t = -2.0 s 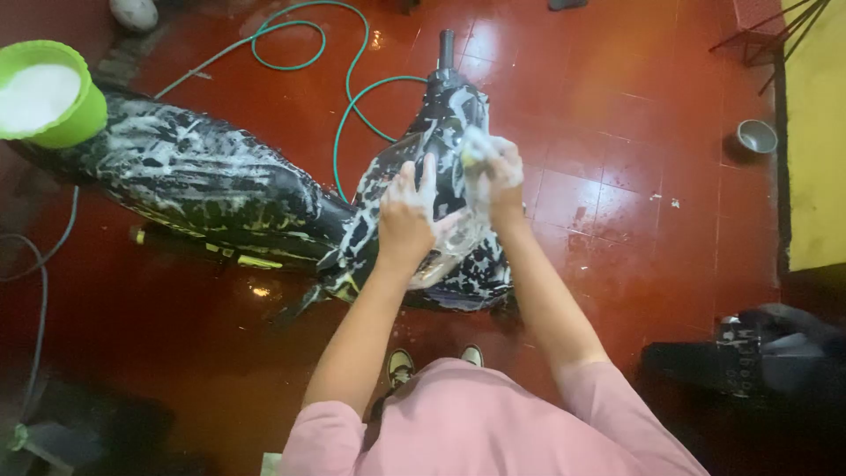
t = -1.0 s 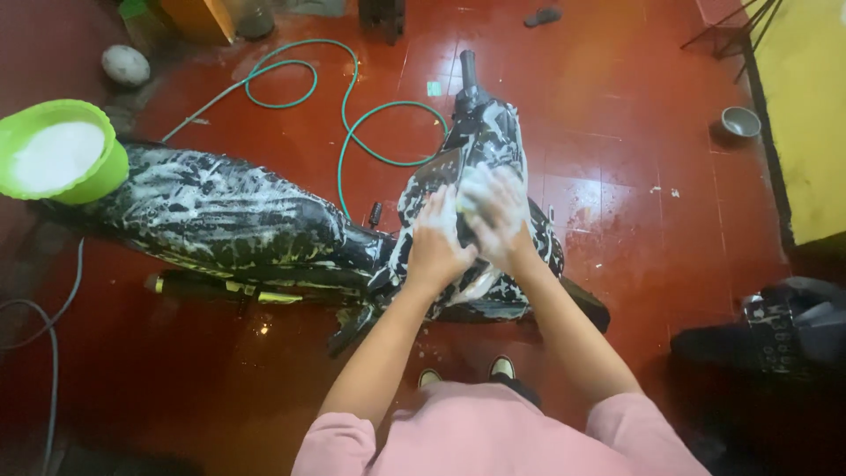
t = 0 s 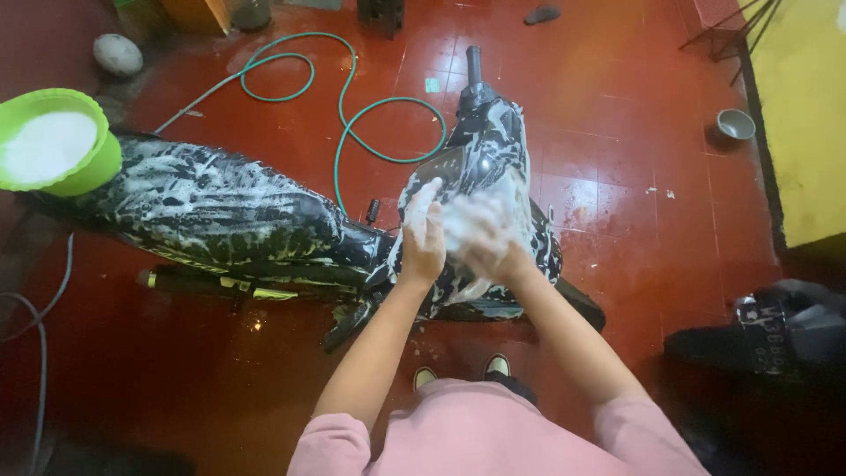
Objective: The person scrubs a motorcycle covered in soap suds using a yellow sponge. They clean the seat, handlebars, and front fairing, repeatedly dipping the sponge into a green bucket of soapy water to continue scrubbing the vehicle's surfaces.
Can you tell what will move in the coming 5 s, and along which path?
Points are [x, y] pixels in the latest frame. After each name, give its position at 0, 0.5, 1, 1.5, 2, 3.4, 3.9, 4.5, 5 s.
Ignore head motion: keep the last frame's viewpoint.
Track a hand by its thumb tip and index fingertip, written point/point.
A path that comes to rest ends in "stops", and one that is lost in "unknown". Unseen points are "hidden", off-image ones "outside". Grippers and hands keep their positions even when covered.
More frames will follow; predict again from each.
yellow sponge: [460, 222] [451, 230] [420, 207] [408, 245] [480, 190] [456, 193] [466, 180] [481, 174] [457, 173]
left hand: [434, 206]/[439, 181] [433, 213]/[450, 195] [365, 221]/[390, 201] [365, 216]/[387, 200] [439, 212]/[434, 195] [421, 216]/[419, 197] [433, 222]/[433, 196] [426, 269]/[406, 215] [424, 259]/[399, 209]
right hand: [450, 249]/[454, 237] [443, 251]/[440, 234] [405, 236]/[413, 218] [407, 264]/[404, 255] [474, 220]/[468, 196] [464, 203]/[460, 196] [464, 204]/[472, 188] [472, 187]/[482, 174] [467, 169]/[463, 161]

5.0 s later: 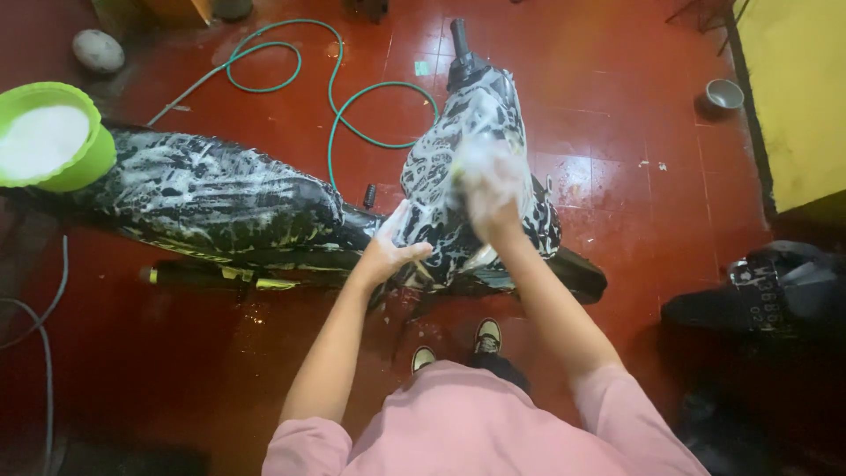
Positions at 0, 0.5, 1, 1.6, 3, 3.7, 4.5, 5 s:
yellow sponge: [465, 164] [434, 192] [452, 189] [468, 201] [469, 228] [496, 201] [488, 168] [470, 155]
left hand: [434, 252]/[406, 203] [433, 239]/[406, 205] [431, 227]/[418, 198] [437, 207]/[406, 189] [457, 225]/[407, 194] [461, 195]/[404, 181] [451, 173]/[409, 163] [429, 147]/[389, 147]
right hand: [476, 160]/[472, 152] [417, 213]/[425, 194] [451, 202]/[445, 190] [474, 220]/[469, 208] [480, 228]/[474, 225] [506, 207]/[504, 201] [498, 169]/[496, 164] [483, 145]/[478, 148]

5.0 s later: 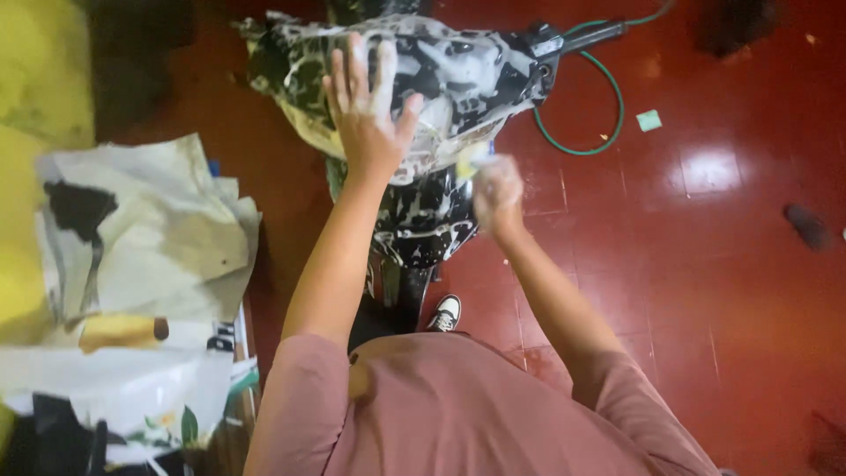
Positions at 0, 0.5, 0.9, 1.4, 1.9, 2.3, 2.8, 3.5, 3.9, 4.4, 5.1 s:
yellow sponge: [472, 163] [503, 117] [467, 114] [431, 105] [401, 84] [388, 90] [419, 143] [402, 141] [410, 135] [410, 88] [410, 87]
left hand: [416, 93]/[387, 42] [399, 126]/[364, 89] [394, 152]/[357, 119] [388, 146]/[352, 116] [396, 153]/[358, 128] [397, 157]/[347, 141] [382, 151]/[345, 130] [403, 162]/[365, 169] [455, 109]/[384, 173] [460, 100]/[429, 172] [453, 73]/[456, 140]
right hand: [491, 170]/[489, 169] [508, 118]/[518, 102] [474, 120]/[481, 105] [418, 129]/[441, 107] [407, 105]/[410, 83] [403, 115]/[395, 83] [456, 164]/[426, 146] [439, 149]/[408, 140] [430, 116]/[381, 114] [426, 81]/[410, 83] [429, 83]/[418, 79]

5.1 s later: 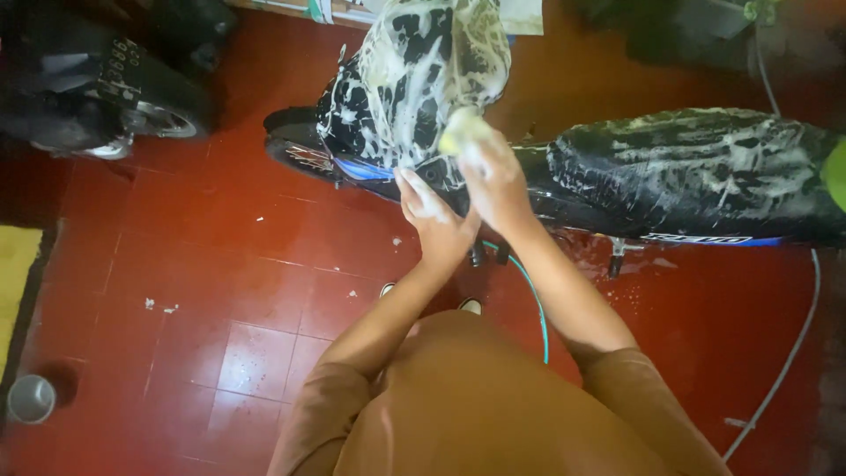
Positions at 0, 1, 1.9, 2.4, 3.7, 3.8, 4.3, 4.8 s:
yellow sponge: [457, 132] [429, 125] [428, 107] [416, 78] [395, 94] [388, 97] [389, 97] [420, 109]
left hand: [478, 197]/[404, 173] [433, 160]/[442, 75] [402, 143]/[440, 67] [390, 121]/[441, 52] [387, 104]/[439, 51] [386, 106]/[440, 51] [393, 103]/[436, 50] [388, 111]/[432, 49]
right hand: [460, 155]/[464, 142] [442, 138]/[427, 122] [427, 127]/[425, 110] [405, 92]/[417, 89] [384, 108]/[392, 97] [380, 101]/[391, 100] [382, 103]/[391, 97] [420, 120]/[412, 107]

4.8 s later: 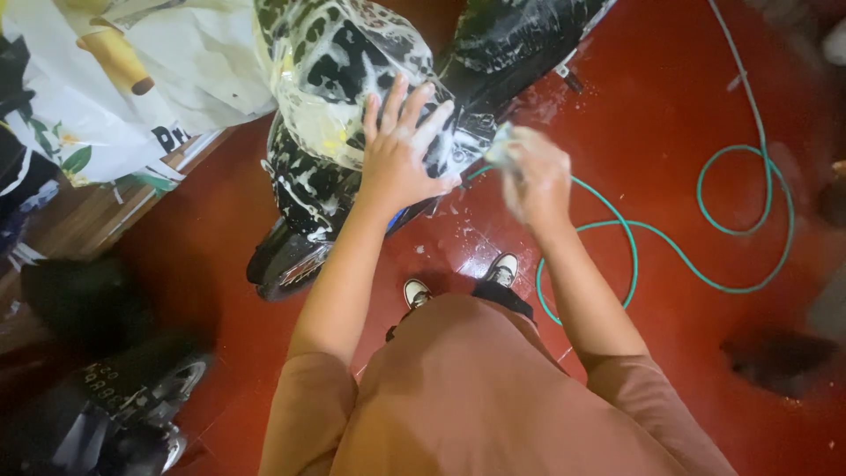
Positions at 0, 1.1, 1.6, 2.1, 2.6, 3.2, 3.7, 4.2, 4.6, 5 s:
yellow sponge: [501, 148] [506, 126] [505, 141] [504, 146] [515, 143] [549, 182] [464, 179] [445, 183] [478, 138] [509, 122]
left hand: [455, 184]/[449, 104] [463, 171]/[452, 99] [467, 171]/[455, 101] [466, 159]/[452, 105] [470, 148]/[454, 103] [445, 120]/[446, 97] [448, 119]/[450, 95] [438, 116]/[446, 83] stops
right hand: [510, 155]/[492, 154] [502, 126]/[497, 104] [489, 164]/[503, 118] [508, 146]/[505, 133] [501, 177]/[504, 159] [542, 180]/[572, 169] [472, 178]/[484, 160] [442, 186]/[447, 176] [473, 154]/[490, 132] [507, 126]/[522, 109]

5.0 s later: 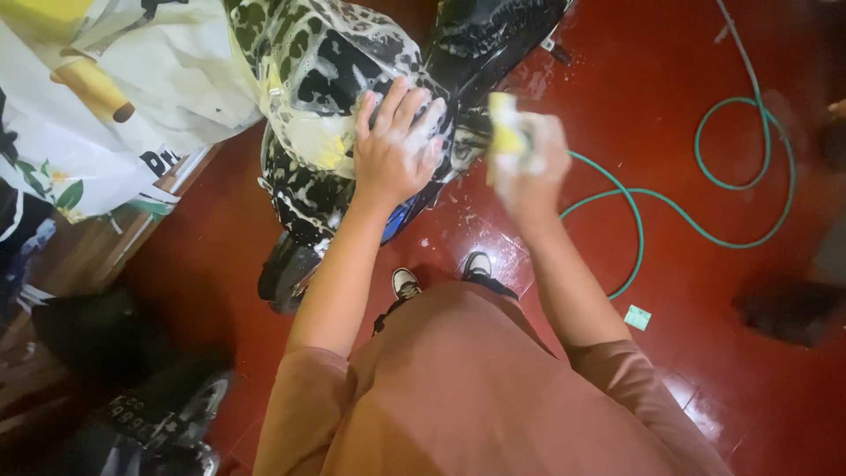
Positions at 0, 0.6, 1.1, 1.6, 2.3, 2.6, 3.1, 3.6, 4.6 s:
yellow sponge: [505, 136] [445, 157] [425, 96] [397, 114] [399, 147] [387, 182] [416, 179] [373, 200] [474, 183]
left hand: [437, 137]/[441, 104] [417, 133]/[384, 99] [383, 158]/[374, 145] [369, 144]/[366, 124] [363, 139]/[363, 132] [359, 190]/[357, 168] [342, 203]/[341, 163] [341, 200]/[339, 156] [394, 184]/[387, 161]
right hand: [504, 141]/[517, 122] [458, 179]/[450, 173] [423, 129]/[423, 96] [413, 159]/[410, 137] [403, 175]/[399, 141] [388, 196]/[384, 191] [406, 178]/[411, 176] [380, 213]/[377, 201] [486, 184]/[491, 167]

